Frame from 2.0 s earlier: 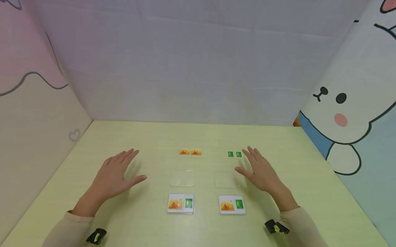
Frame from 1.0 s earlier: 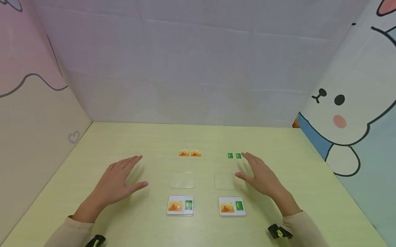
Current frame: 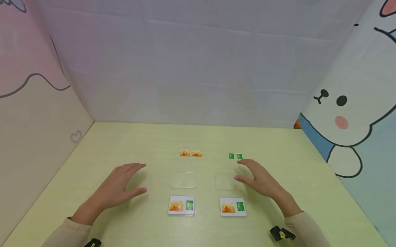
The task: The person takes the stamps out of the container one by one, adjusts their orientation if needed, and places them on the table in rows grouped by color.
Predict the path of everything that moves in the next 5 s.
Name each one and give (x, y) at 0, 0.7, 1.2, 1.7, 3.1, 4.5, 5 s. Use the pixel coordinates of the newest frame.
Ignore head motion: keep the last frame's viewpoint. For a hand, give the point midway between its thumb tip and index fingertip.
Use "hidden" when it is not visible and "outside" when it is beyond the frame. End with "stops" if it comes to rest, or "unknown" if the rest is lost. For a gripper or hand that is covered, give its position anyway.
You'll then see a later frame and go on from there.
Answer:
left hand: (145, 177) (148, 185) (151, 190) (154, 194) (162, 202) (169, 205) (172, 206)
right hand: (235, 170) (232, 173) (227, 177) (224, 178) (214, 188) (207, 195) (205, 195)

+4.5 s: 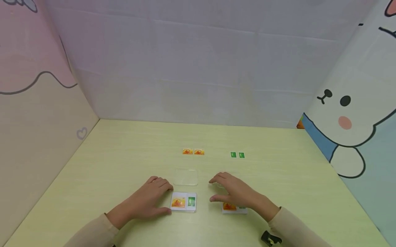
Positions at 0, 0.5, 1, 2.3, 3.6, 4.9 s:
right hand: (209, 192) (206, 192) (204, 192) (200, 192) (196, 194) (195, 195)

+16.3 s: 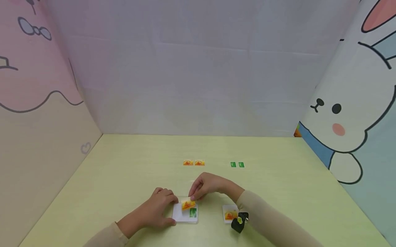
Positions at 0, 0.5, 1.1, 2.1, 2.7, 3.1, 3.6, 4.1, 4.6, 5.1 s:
orange and yellow stamp: (188, 204) (190, 199) (191, 195) (196, 193) (193, 187) (190, 184) (185, 179) (181, 173) (180, 170) (180, 169)
right hand: (190, 199) (191, 193) (192, 189) (195, 187) (192, 182) (190, 179) (187, 175) (183, 170) (183, 168) (181, 166)

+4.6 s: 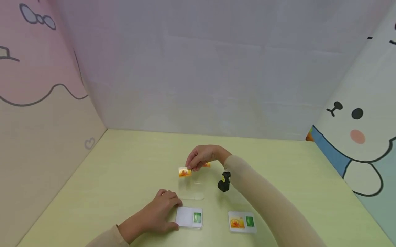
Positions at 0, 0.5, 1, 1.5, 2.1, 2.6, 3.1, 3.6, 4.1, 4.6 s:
orange and yellow stamp: (185, 172) (184, 170) (183, 168) (179, 166) (178, 164) (180, 164) stops
right hand: (187, 169) (186, 167) (185, 165) (181, 163) (181, 162) (182, 161) stops

